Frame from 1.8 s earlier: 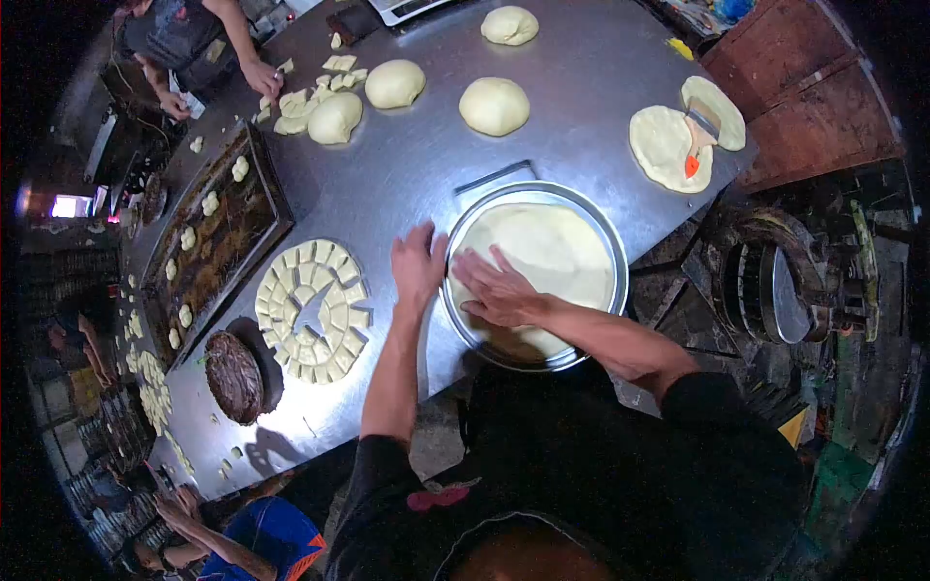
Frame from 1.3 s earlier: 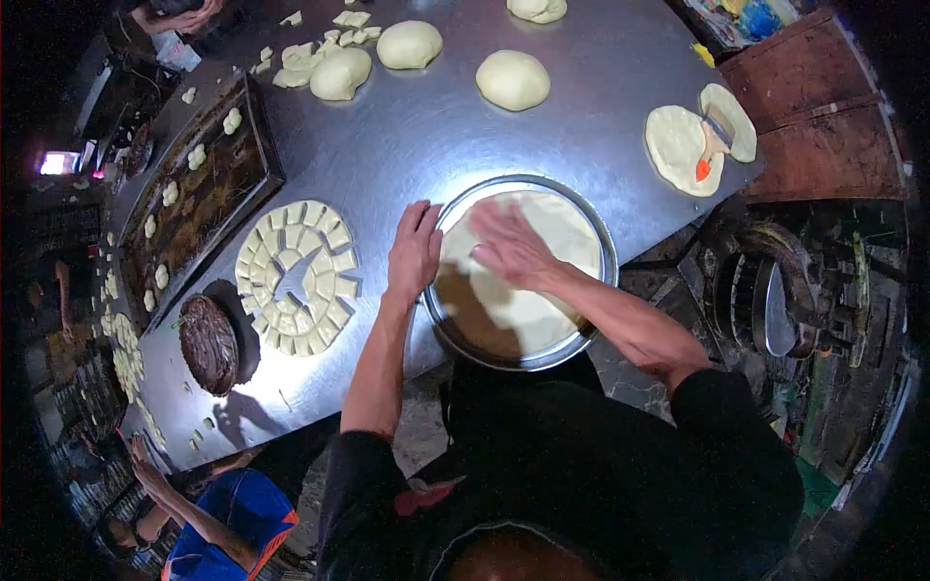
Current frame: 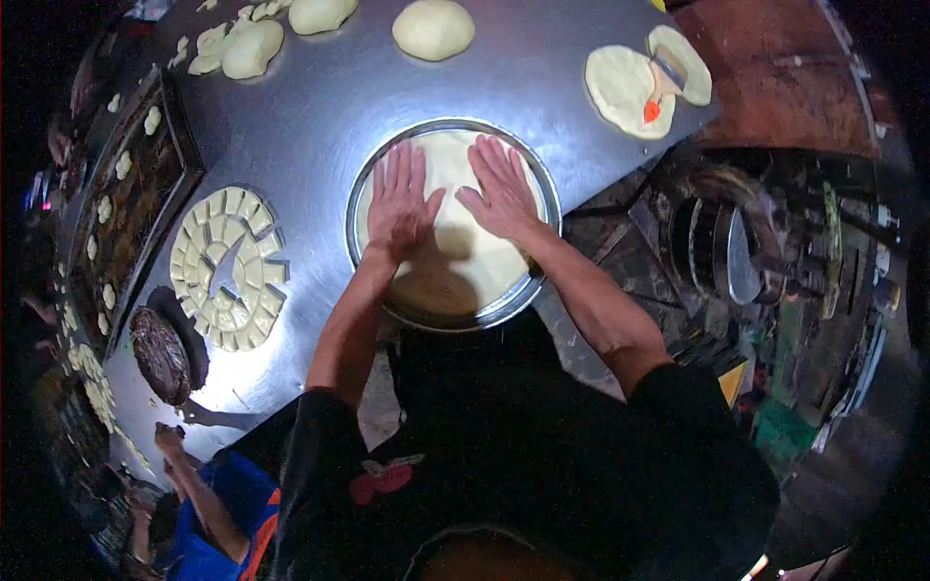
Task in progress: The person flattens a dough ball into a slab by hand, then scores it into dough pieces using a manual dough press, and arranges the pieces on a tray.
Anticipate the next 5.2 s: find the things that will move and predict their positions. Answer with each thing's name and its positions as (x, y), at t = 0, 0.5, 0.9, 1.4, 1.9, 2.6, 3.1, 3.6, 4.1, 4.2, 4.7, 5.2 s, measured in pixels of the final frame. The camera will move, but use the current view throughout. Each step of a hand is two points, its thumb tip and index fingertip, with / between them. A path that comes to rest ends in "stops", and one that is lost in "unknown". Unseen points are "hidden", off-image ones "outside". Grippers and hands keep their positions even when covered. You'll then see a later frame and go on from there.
round metal pan with handle: (453, 225) (461, 226) (484, 224) (471, 225) (480, 232) (484, 240) (481, 235) (469, 230) (464, 224) (455, 222) (466, 230) (464, 203)
large round dough slab: (453, 225) (459, 226) (481, 224) (469, 228) (478, 234) (482, 243) (479, 236) (469, 230) (464, 222) (455, 222) (466, 230) (462, 204)
left hand: (437, 187)/(419, 150) (434, 198)/(411, 161) (425, 165)/(419, 135) (389, 173)/(391, 150) (467, 211)/(450, 171) (383, 175)/(372, 150) (384, 219)/(374, 190) (462, 196)/(445, 154) (379, 174)/(376, 145) (364, 189)/(361, 162) (414, 223)/(402, 191) (374, 161)/(374, 132)
right hand: (464, 189)/(474, 151) (462, 175)/(455, 148) (484, 166)/(491, 138) (436, 190)/(442, 147) (476, 188)/(480, 154) (412, 224)/(415, 182) (456, 190)/(458, 155) (475, 195)/(486, 154) (381, 235)/(375, 181) (400, 229)/(395, 175) (471, 203)/(480, 155) (414, 167)/(427, 130)

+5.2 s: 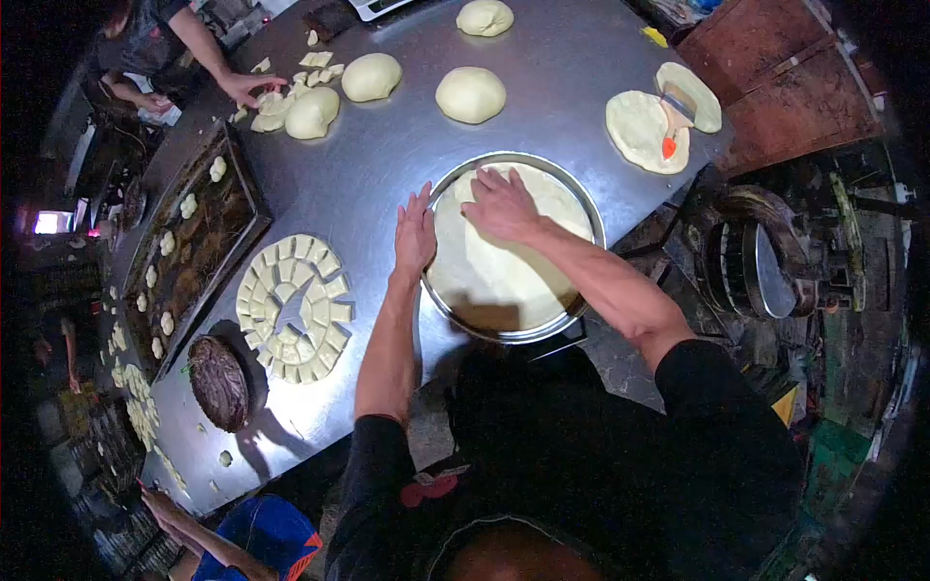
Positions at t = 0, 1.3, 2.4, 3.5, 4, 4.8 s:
round metal pan with handle: (511, 247) (532, 259) (524, 271) (526, 261) (524, 249) (529, 249)
large round dough slab: (510, 248) (532, 258) (524, 273) (527, 260) (526, 248) (527, 252)
left hand: (432, 213)/(430, 187) (440, 243)/(432, 232) (517, 234)/(505, 204) (452, 250)/(437, 222) (424, 210)/(408, 189) (465, 305)/(442, 282)
right hand: (466, 217)/(475, 185) (449, 265)/(453, 225) (541, 242)/(541, 207) (512, 216)/(518, 185) (535, 229)/(537, 191) (605, 281)/(620, 272)

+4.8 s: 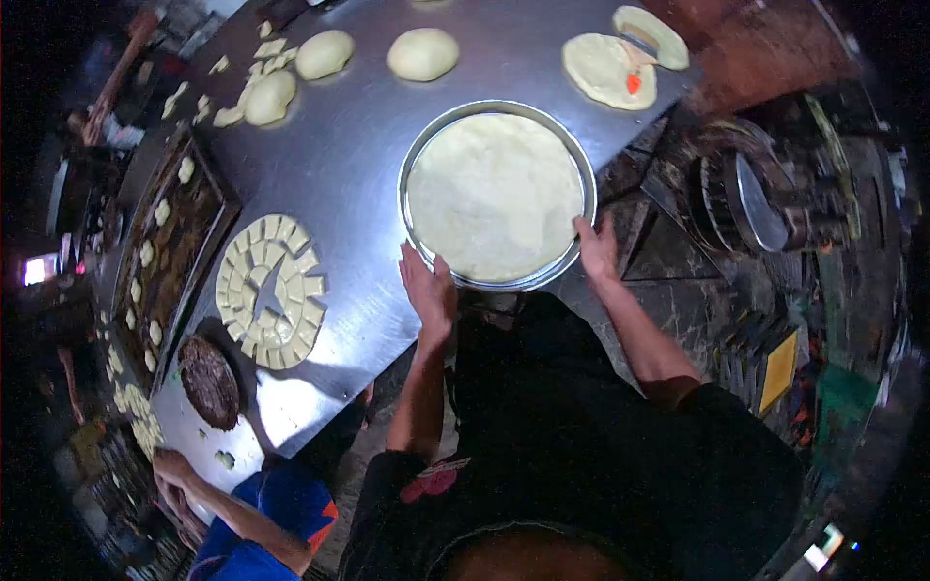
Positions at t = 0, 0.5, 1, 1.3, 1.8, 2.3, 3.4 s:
round metal pan with handle: (497, 196) (658, 284) (716, 255) (723, 226) (729, 210) stops
large round dough slab: (494, 198) (641, 279) (702, 252) (705, 231) hidden hidden hidden
pale dough ball: (269, 97) (269, 97) (269, 97) (269, 97) (269, 97) (269, 97) (376, 75)
left hand: (436, 258)/(409, 238) (603, 308)/(598, 284) (672, 259)/(664, 241) (670, 258)/(658, 242) (514, 269)/(506, 254) (236, 117)/(236, 128) (347, 54)/(342, 48)
right hand: (581, 219)/(596, 211) (675, 320)/(665, 317) (719, 302)/(704, 289) (722, 277)/(703, 271) (698, 266)/(684, 272) (358, 78)/(357, 66) (391, 56)/(382, 59)

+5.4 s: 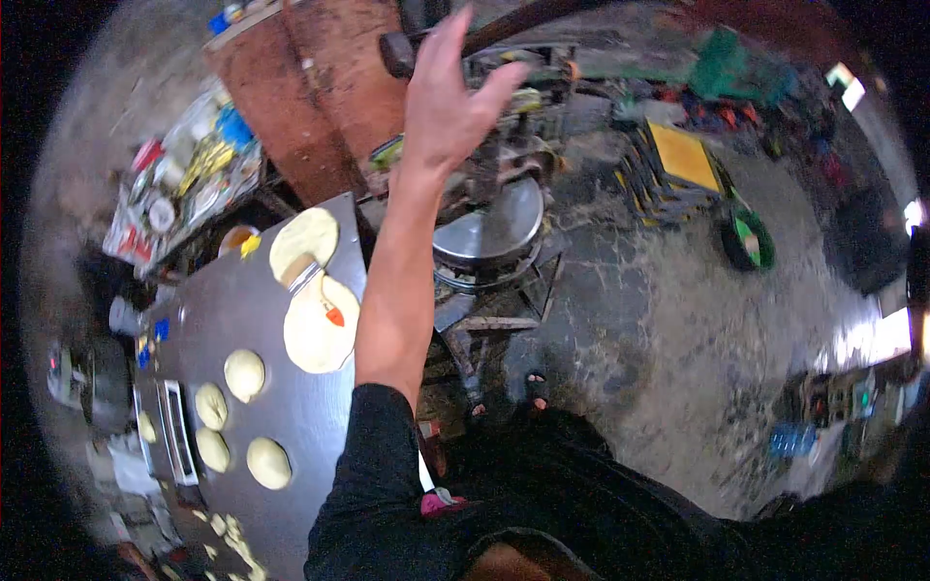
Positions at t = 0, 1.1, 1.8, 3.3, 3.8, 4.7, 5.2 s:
round metal pan with handle: (487, 257) (487, 257) (487, 257) (490, 251) (531, 337) (293, 558) (288, 545)
left hand: (580, 69)/(562, 13) (523, 182)/(517, 164) (619, 353)/(613, 351) (461, 69)/(456, 52) (452, 348)/(472, 345) outside outside/(406, 579)
right hand: (740, 83)/(797, 91) (641, 399)/(653, 383) (624, 398)/(639, 383) (533, 267)/(515, 280) (611, 316)/(597, 328) outside/(322, 573) (337, 553)/(328, 552)

